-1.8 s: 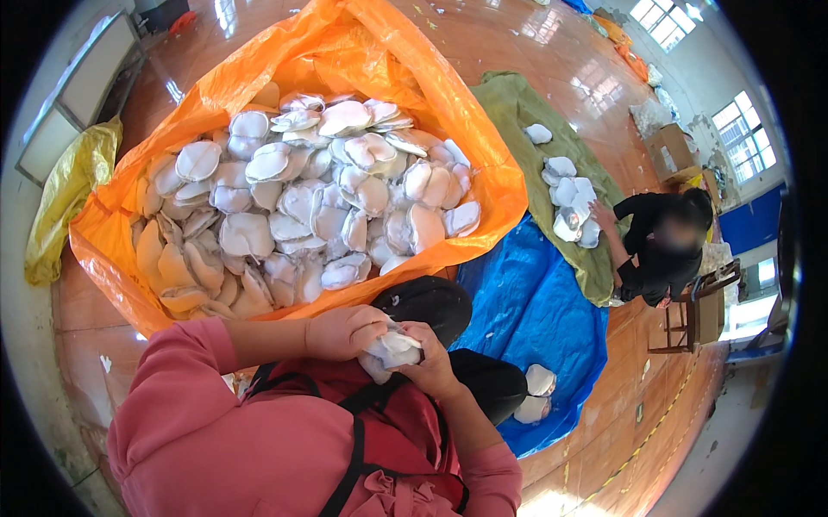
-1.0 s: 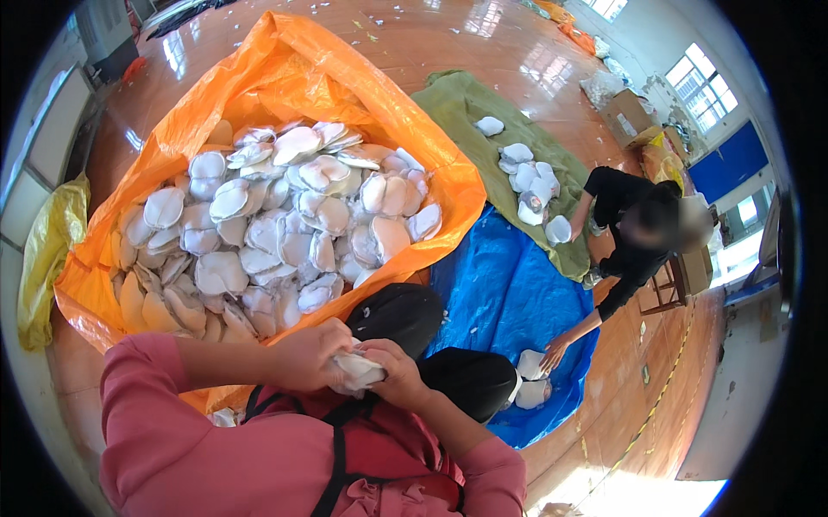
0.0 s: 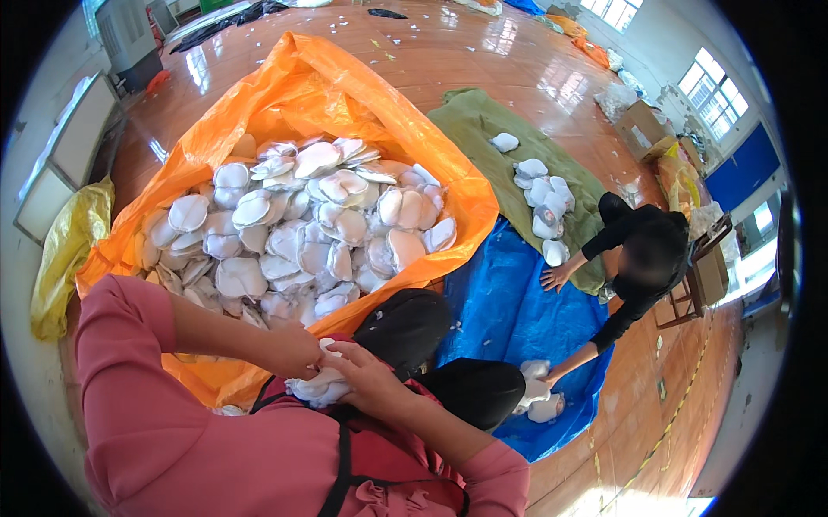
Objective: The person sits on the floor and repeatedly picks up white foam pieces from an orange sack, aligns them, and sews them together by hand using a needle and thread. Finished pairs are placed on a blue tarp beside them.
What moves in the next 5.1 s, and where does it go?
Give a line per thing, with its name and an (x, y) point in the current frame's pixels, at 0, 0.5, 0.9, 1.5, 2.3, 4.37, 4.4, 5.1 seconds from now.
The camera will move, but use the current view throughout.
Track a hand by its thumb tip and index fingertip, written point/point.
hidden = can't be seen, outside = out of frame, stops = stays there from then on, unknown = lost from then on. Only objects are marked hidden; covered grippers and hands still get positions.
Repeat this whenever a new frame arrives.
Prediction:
bundle of white foam pads: (321, 381) (323, 371) (327, 372) (331, 375) (355, 400) (370, 362) (369, 362) (384, 362)
left hand: (308, 374)/(307, 369) (311, 371)/(311, 371) (307, 377)/(308, 376) (316, 380)/(319, 370) (352, 391)/(355, 392) (366, 332)/(370, 331) (363, 334)/(368, 331) (370, 379)/(378, 339)
right hand: (339, 396)/(319, 355) (334, 389)/(323, 349) (334, 390)/(325, 345) (332, 389)/(323, 349) (365, 389)/(365, 373) (376, 370)/(396, 335) (377, 369)/(397, 335) (400, 359)/(397, 331)

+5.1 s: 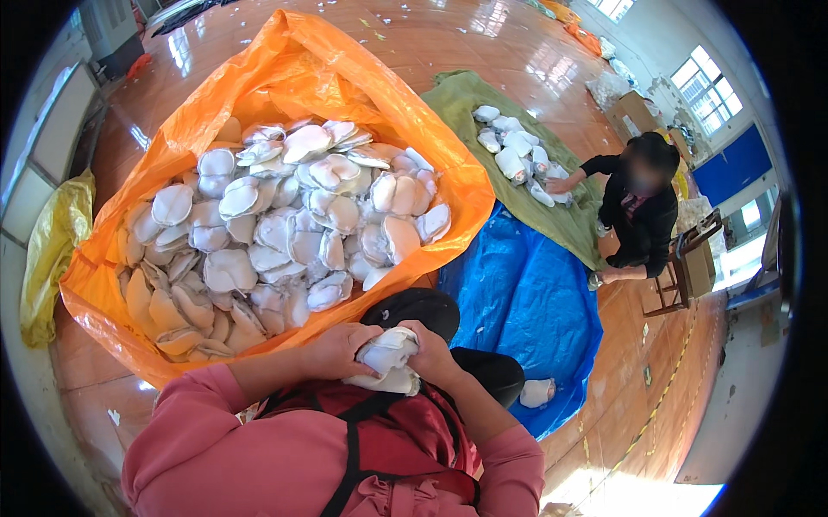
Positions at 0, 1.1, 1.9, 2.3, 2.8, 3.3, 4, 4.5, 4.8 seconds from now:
bundle of white foam pads: (387, 359) (395, 359) (388, 360) (384, 357) (389, 364) (387, 372) (382, 377) stops
left hand: (374, 378)/(380, 336) (382, 360)/(388, 336) (383, 367)/(381, 342) (381, 351)/(371, 331) (368, 348)/(370, 342) (374, 367)/(384, 357) (366, 369)/(376, 366) (369, 386)/(370, 370) (373, 380)/(371, 365)
right hand: (403, 354)/(399, 327) (398, 363)/(407, 333) (396, 347)/(401, 336) (394, 347)/(396, 334) (394, 358)/(397, 343) (393, 355)/(396, 349) (400, 383)/(394, 349) (382, 384)/(385, 355) (377, 381)/(385, 354)

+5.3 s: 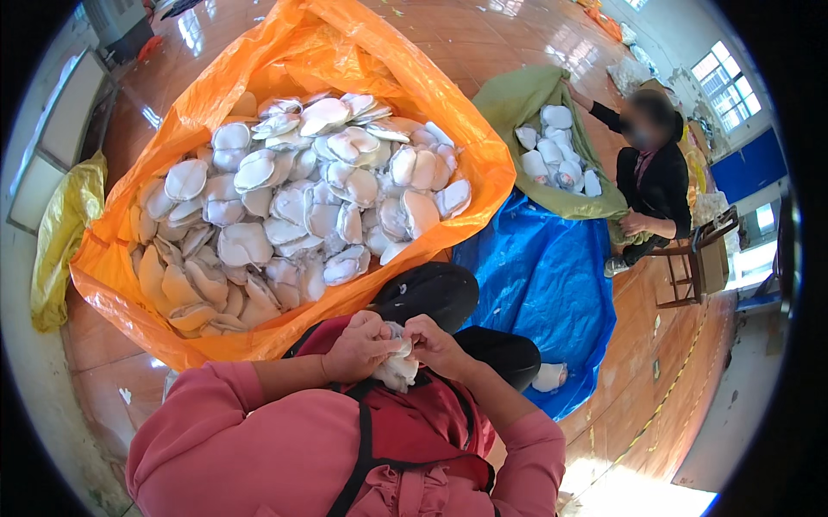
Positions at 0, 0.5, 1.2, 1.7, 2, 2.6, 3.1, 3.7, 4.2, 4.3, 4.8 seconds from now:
left hand: (388, 353)/(397, 349) (386, 362)/(399, 360) (373, 363)/(387, 356) (383, 358)/(392, 342) (384, 346)/(389, 339) (369, 350)/(376, 345) (381, 345)/(387, 339) (375, 352)/(380, 339) (386, 355)/(384, 341) (382, 354)/(384, 342) (387, 341)/(392, 329)
right hand: (408, 358)/(404, 338) (411, 355)/(408, 348) (403, 380)/(410, 356) (393, 358)/(406, 348) (400, 359)/(407, 346) (398, 365)/(406, 350) (400, 363)/(408, 349) (389, 358)/(405, 347) (393, 361)/(404, 353) (397, 365)/(406, 355) (396, 342)/(409, 335)

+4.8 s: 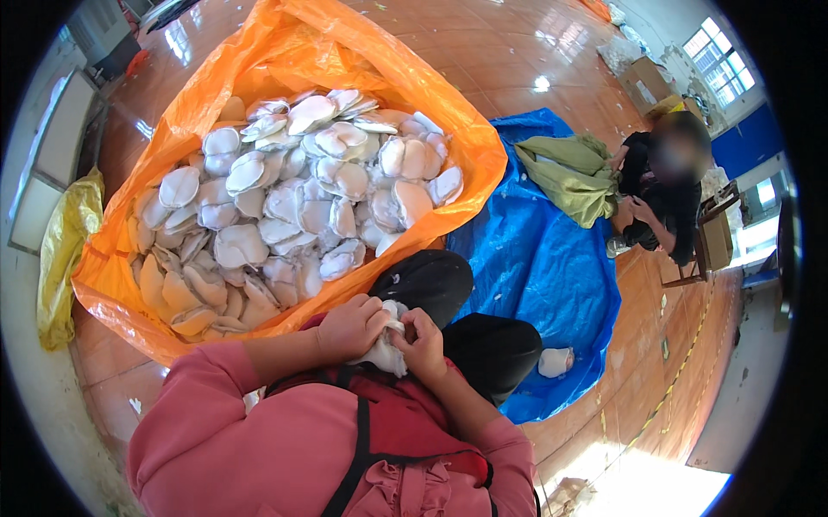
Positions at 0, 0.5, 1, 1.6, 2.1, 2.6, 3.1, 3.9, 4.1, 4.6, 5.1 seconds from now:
bundle of white foam pads: (387, 341) (357, 355) (349, 365) (351, 364) (352, 367) (367, 364) (373, 358) (375, 359) (381, 360) (375, 374) (391, 361)
left hand: (381, 332)/(385, 319) (376, 332)/(375, 318) (374, 345)/(368, 347) (384, 338)/(357, 342) (380, 346)/(374, 355) (380, 285)/(367, 291) (387, 341)/(381, 328) (376, 342)/(400, 341) (391, 354)/(423, 341) (383, 367)/(392, 358) (405, 325)/(400, 324)
right hand: (391, 333)/(403, 324) (379, 349)/(384, 337) (371, 368)/(375, 354) (371, 371)/(379, 355) (380, 373)/(379, 356) (391, 381)/(403, 365) (397, 373)/(409, 362) (404, 358)/(404, 353) (412, 351)/(418, 349) (404, 382)/(406, 366) (409, 369)/(418, 348)

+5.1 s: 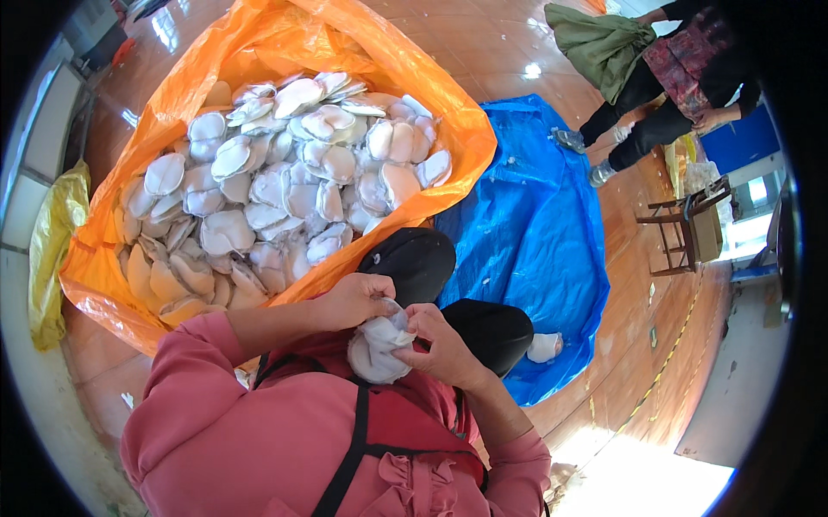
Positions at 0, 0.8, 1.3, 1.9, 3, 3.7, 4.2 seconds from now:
bundle of white foam pads: (380, 346) (405, 324) (409, 313) (416, 310) (423, 303) (400, 344) (402, 360)
left hand: (394, 309)/(389, 309) (404, 278)/(394, 284) (401, 268)/(390, 275) (409, 271)/(399, 274) (417, 267)/(408, 272) (402, 336)/(391, 325) (383, 357)/(380, 353)
right hand: (398, 355)/(408, 333) (424, 323)/(427, 310) (420, 313)/(432, 301) (444, 313)/(434, 305) (441, 306)/(440, 296) (420, 342)/(414, 335) (419, 369)/(416, 353)

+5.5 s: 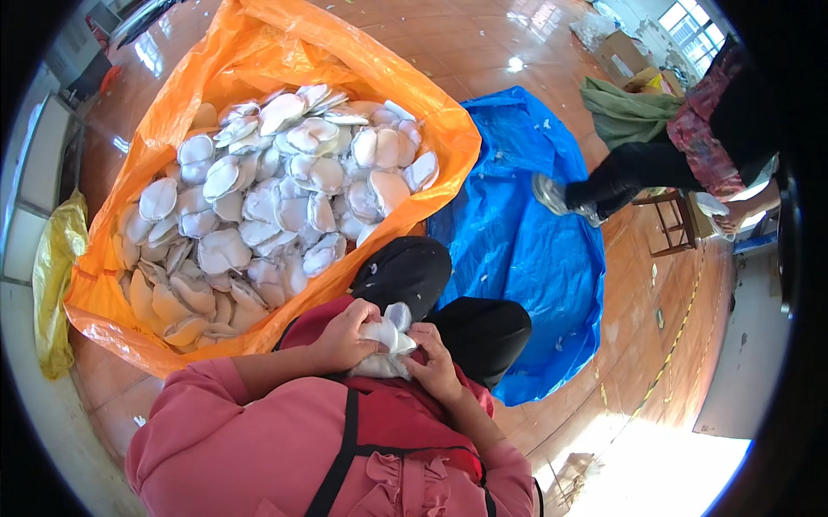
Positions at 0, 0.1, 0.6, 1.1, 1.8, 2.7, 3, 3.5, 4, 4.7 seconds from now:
bundle of white foam pads: (386, 344) (386, 342) (382, 310) (393, 317) (401, 319) (402, 333) (402, 329) (402, 318) (406, 305) (389, 301)
left hand: (384, 348)/(377, 319) (387, 349)/(378, 320) (380, 315)/(376, 294) (395, 316)/(396, 291) (398, 308)/(400, 297) (396, 326)/(401, 323) (410, 333)/(408, 307) (392, 331)/(397, 325) (398, 318)/(401, 304) (377, 307)/(377, 288)
right hand: (401, 360)/(406, 342) (398, 354)/(404, 338) (393, 326)/(398, 308) (400, 308)/(405, 297) (409, 313)/(413, 310) (414, 281)/(408, 298) (427, 275)/(415, 290) (424, 281)/(413, 295) (424, 269)/(410, 282) (395, 299)/(393, 261)

